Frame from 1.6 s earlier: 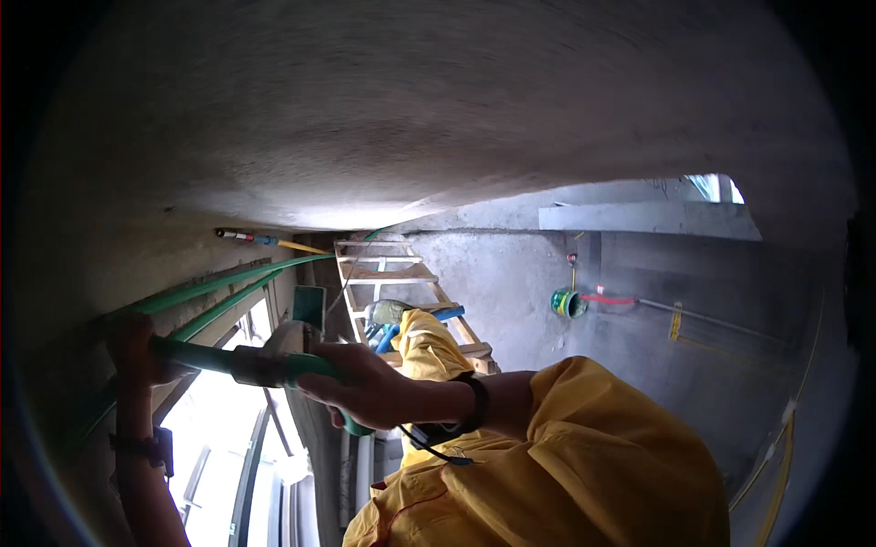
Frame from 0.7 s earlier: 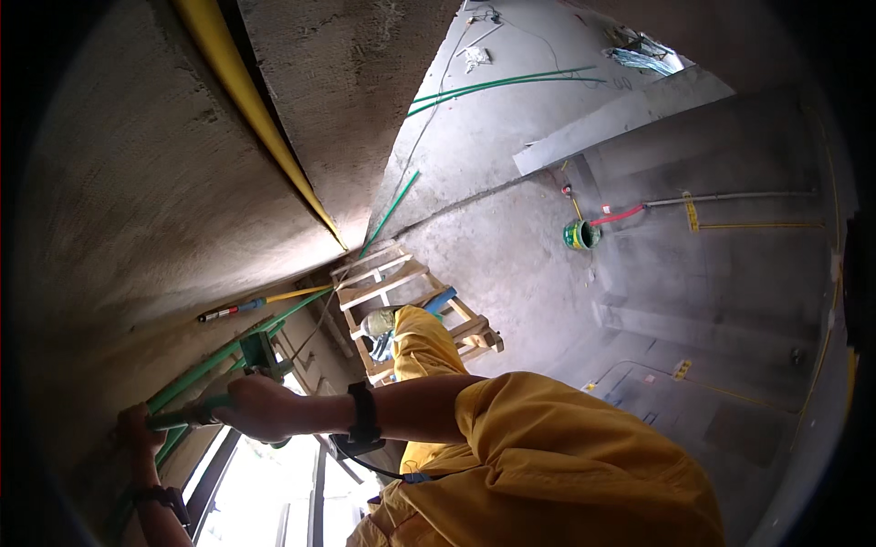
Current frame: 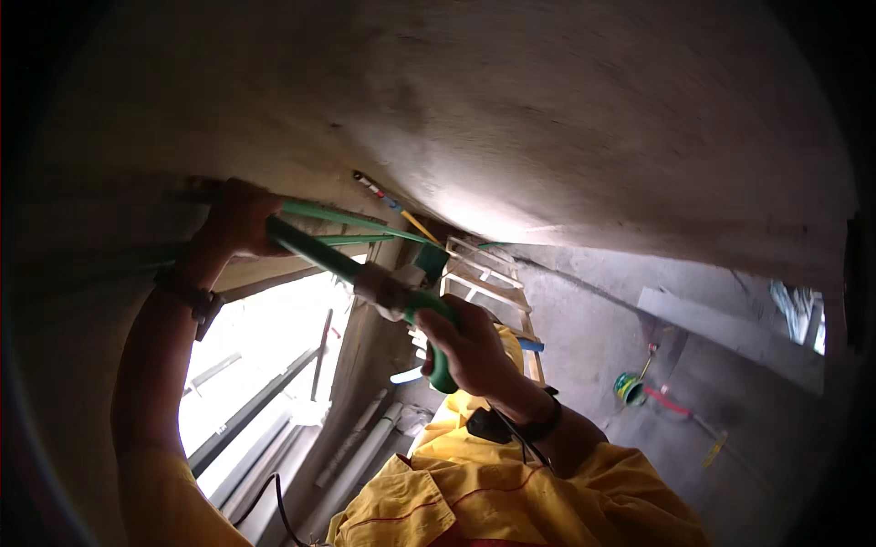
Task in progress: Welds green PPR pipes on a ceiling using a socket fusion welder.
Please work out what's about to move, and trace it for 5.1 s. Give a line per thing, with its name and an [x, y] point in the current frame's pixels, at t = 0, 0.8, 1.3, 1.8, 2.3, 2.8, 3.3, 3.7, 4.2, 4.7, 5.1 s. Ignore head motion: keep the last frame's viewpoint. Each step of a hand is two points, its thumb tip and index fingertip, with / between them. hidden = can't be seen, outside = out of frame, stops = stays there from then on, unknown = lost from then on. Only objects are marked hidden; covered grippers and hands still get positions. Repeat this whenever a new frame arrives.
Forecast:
green PPR pipe with angled end: [312, 249] [307, 250] [307, 249] [308, 264] [310, 246] [292, 242] [293, 239] [296, 240] [277, 224] stops
green curved elbow fitting: [441, 335] [449, 352] [448, 352] [442, 340] [453, 330] [449, 341] [451, 339] [450, 342] [470, 332] [463, 334] [459, 331]
green and silver socket fusion welder: [426, 271] [384, 267] [380, 270] [387, 253] [398, 243] [388, 249] [389, 249] [383, 254] [385, 272] [448, 266] [447, 269]
left hand: [289, 251]/[264, 219] [309, 265]/[274, 226] [311, 266]/[279, 227] [301, 277]/[256, 236] [309, 262]/[261, 227] [306, 265]/[271, 221] [307, 260]/[274, 215] [311, 258]/[274, 216] [323, 282]/[294, 264] [445, 279]/[420, 261] [447, 277]/[433, 276]
right hand: [416, 314]/[414, 326] [450, 325]/[438, 334] [453, 315]/[437, 334] [433, 321]/[426, 334] [437, 320]/[440, 333] [445, 316]/[450, 332] [447, 312]/[452, 332] [449, 307]/[445, 319] [463, 286]/[451, 301] [458, 288]/[450, 312] [441, 317]/[452, 320]

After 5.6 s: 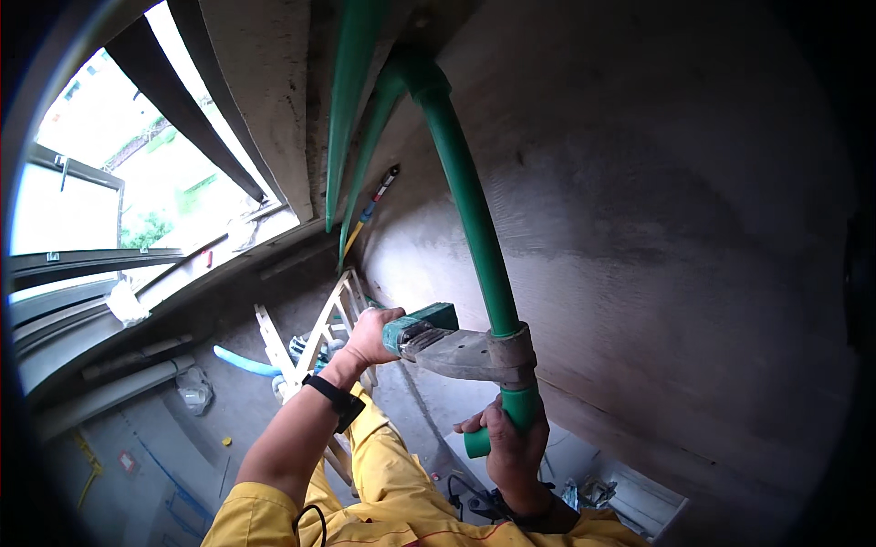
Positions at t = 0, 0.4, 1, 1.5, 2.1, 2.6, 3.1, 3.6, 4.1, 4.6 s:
green PPR pipe with angled end: [469, 198] [469, 198] [475, 173] [472, 169] [528, 185] [536, 229] [517, 219] [455, 250] stops
green curved elbow fitting: [509, 424] [528, 442] [520, 225] [512, 217] [558, 202] [554, 229] [693, 240] [478, 421] [500, 372] [507, 368]
green and silver socket fusion welder: [427, 338] [426, 337] [446, 333] [348, 415] [275, 405] [275, 380] hidden hidden hidden hidden
left hand: [415, 343]/[400, 329] [412, 346]/[399, 329] [411, 341]/[401, 332] [379, 448]/[376, 448] [272, 416]/[270, 416] [285, 381]/[282, 379] [421, 217]/[452, 177] [405, 159]/[412, 138] [427, 159]/[425, 140] [417, 168]/[428, 145]
right hand: [490, 411]/[496, 401] [508, 436]/[527, 426] [492, 242]/[503, 218] [494, 228]/[507, 195] [556, 206]/[550, 176] [575, 254]/[532, 215] [665, 211]/[625, 199] [470, 431]/[457, 415] [491, 382]/[519, 345] [499, 377]/[525, 340]

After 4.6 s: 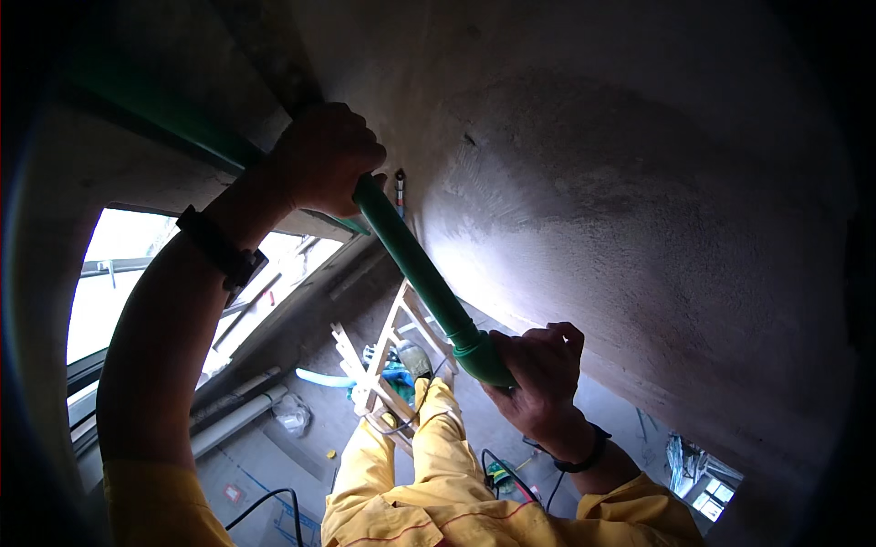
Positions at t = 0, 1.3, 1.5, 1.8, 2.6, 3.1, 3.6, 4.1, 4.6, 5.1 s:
green PPR pipe with angled end: [411, 260] [393, 257] [426, 263] [393, 253] [480, 381] [760, 521] [743, 488] [736, 480] [735, 481] [733, 466]
green curved elbow fitting: [486, 362] [469, 361] [492, 372] [497, 359] [573, 430] [743, 516] [736, 509] [733, 511] [735, 514] [741, 514]
left hand: [362, 194]/[359, 171] [367, 258]/[345, 189] [378, 248]/[359, 175] [387, 201]/[358, 168] [403, 290]/[391, 270] [731, 546]/[779, 371] [642, 411]/[708, 307] [630, 401]/[675, 321] [628, 395]/[692, 346] [737, 479]/[774, 391]
right hand: [486, 371]/[495, 334] [465, 343]/[480, 329] [471, 352]/[495, 338] [521, 380]/[534, 335] [588, 418]/[577, 416] [764, 501]/[760, 498] [766, 484]/[755, 482] [762, 487]/[751, 482] [763, 490]/[752, 487] [771, 491]/[763, 485]

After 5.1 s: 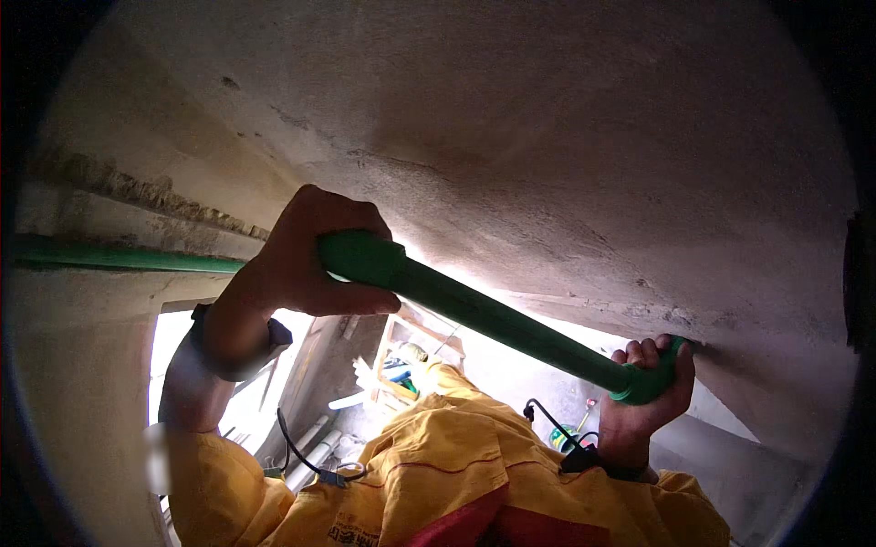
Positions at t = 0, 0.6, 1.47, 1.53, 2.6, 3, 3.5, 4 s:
green PPR pipe with angled end: [493, 319] [486, 323] [495, 328] [497, 329] [489, 346] [457, 480] [392, 541] hidden
green curved elbow fitting: [653, 379] [651, 378] [646, 378] [648, 376] [648, 369] [652, 429] [673, 483] hidden
left hand: [394, 313]/[380, 254] [386, 316]/[369, 256] [344, 303]/[348, 243] [353, 305]/[354, 237] [330, 325]/[312, 265] [287, 473]/[251, 455] [214, 478]/[170, 468] unknown
right hand: [690, 344]/[664, 340] [686, 344]/[661, 341] [680, 344]/[655, 343] [683, 343]/[658, 343] [669, 357]/[628, 348] [646, 435]/[589, 441] [654, 503]/[591, 505] unknown

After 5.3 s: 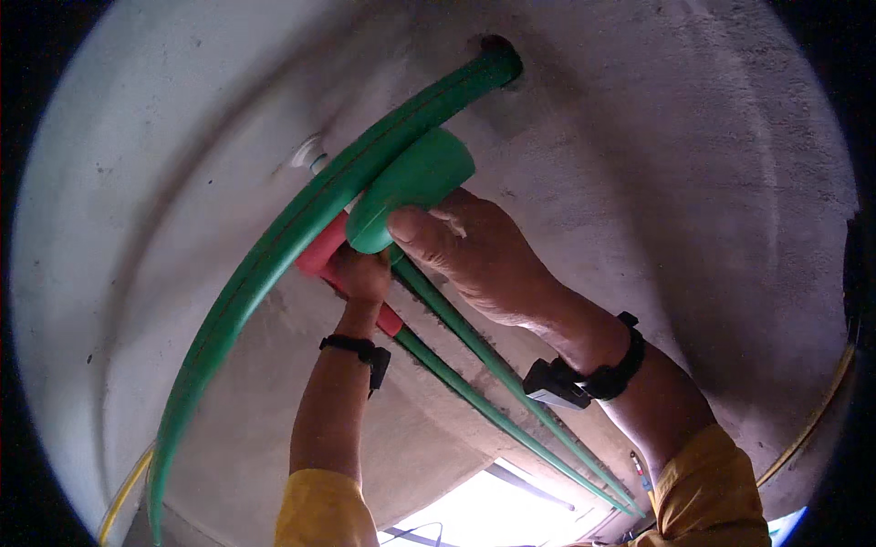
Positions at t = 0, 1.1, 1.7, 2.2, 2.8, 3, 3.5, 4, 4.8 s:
green PPR pipe with angled end: [394, 254] [348, 238] [357, 225] [346, 217] [355, 221] [356, 220] [360, 232] [357, 246] [372, 226]
green curved elbow fitting: [408, 185] [377, 199] [390, 126] [271, 128] [242, 130] [307, 183] [367, 189] [372, 197] [388, 190]
left hand: [383, 238]/[367, 221] [376, 229]/[340, 210] [376, 230]/[340, 213] [379, 229]/[343, 214] [378, 227]/[345, 219] [375, 228]/[344, 221] [377, 232]/[349, 222] [381, 235]/[353, 220] [383, 231]/[351, 211]
right hand: [393, 213]/[373, 221] [338, 258]/[341, 205] [517, 395]/[517, 377] [522, 399]/[525, 388] [355, 263]/[374, 210] [348, 255]/[359, 201] [368, 256]/[370, 198] [428, 128]/[378, 134] [466, 124]/[412, 136]

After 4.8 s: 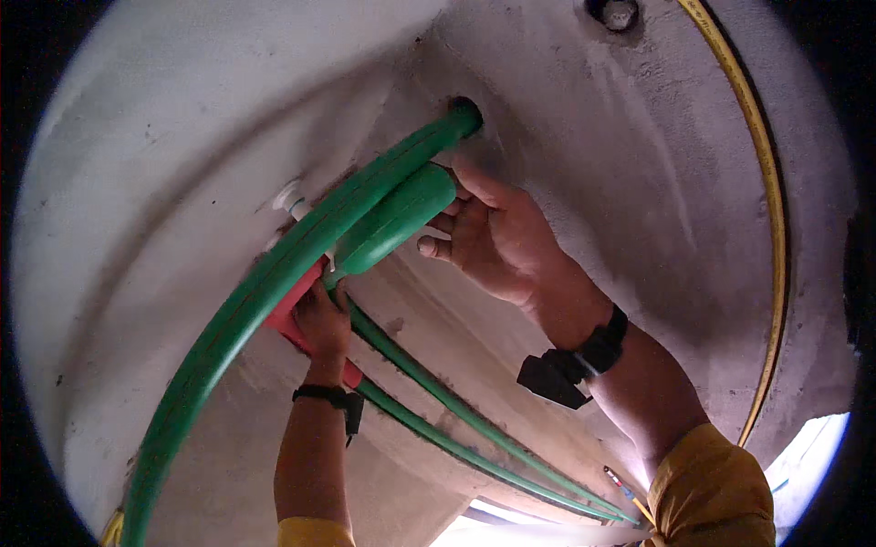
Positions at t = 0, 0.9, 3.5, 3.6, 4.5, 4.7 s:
green PPR pipe with angled end: [333, 278] [347, 249] hidden hidden hidden [501, 420]
green curved elbow fitting: [397, 216] [390, 186] hidden hidden hidden [599, 424]
right hand: [464, 164]/[416, 174] [394, 232]/[381, 233] outside outside outside outside

